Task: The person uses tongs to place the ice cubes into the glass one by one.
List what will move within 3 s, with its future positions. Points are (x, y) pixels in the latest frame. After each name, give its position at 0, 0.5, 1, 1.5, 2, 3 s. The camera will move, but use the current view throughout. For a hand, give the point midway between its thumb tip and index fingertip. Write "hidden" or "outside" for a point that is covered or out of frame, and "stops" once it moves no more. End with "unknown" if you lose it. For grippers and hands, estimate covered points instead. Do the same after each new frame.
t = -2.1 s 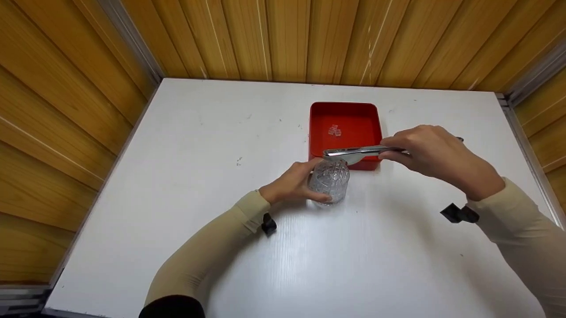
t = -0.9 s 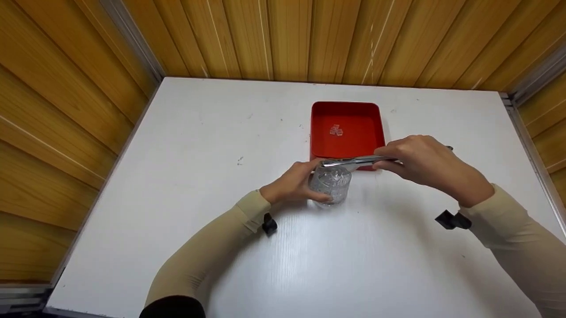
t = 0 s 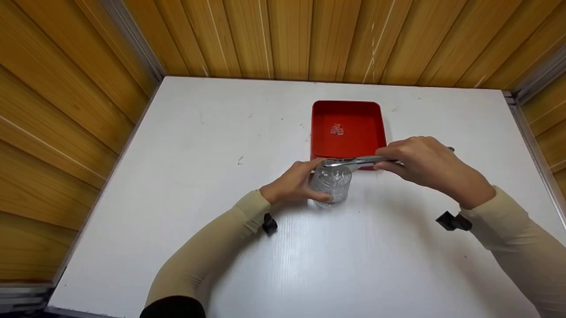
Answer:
metal tongs: (373, 159) (374, 158) (373, 153) (373, 144) (377, 131) (379, 121)
right hand: (384, 173) (384, 172) (383, 165) (383, 156) (384, 142) (385, 132)

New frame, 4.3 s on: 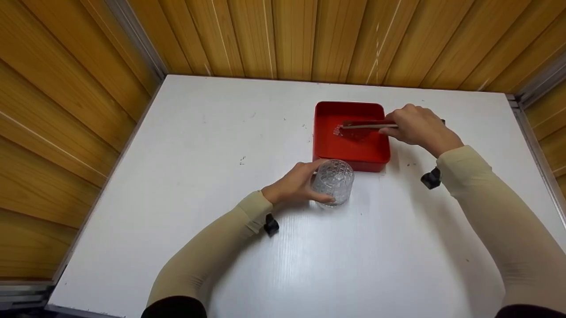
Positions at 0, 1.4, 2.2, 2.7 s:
right hand: (388, 136) (390, 137) (396, 136) (400, 135)

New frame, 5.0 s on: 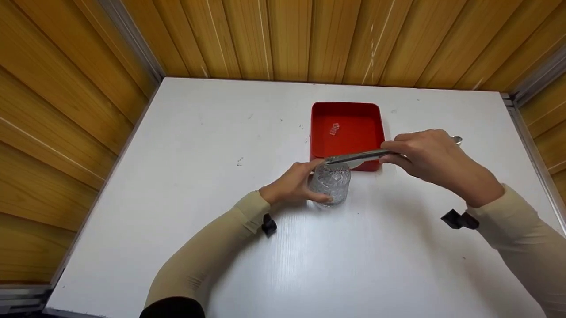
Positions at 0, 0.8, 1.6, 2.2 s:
metal tongs: (379, 153) (378, 154) (377, 146) (374, 124)
right hand: (389, 163) (387, 165) (386, 157) (381, 135)

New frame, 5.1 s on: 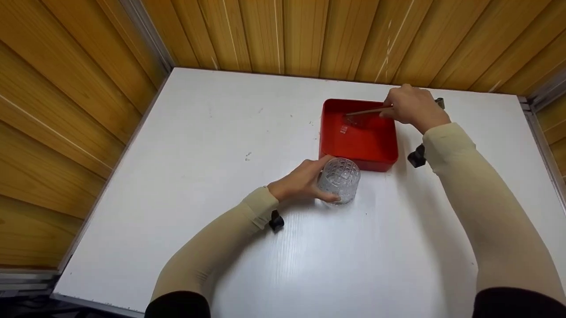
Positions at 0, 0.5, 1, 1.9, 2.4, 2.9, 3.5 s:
metal tongs: (382, 110) (380, 110) (380, 111) (380, 111) (380, 111) (387, 112) (396, 114)
right hand: (387, 119) (386, 119) (386, 119) (385, 120) (385, 121) (392, 125) (402, 126)

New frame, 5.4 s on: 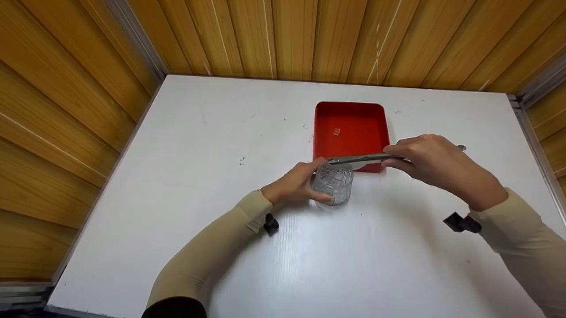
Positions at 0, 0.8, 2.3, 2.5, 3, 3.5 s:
metal tongs: (382, 157) (380, 158) (375, 137) (374, 129) (376, 116) (375, 113)
right hand: (391, 170) (388, 171) (384, 148) (383, 140) (381, 127) (379, 124)

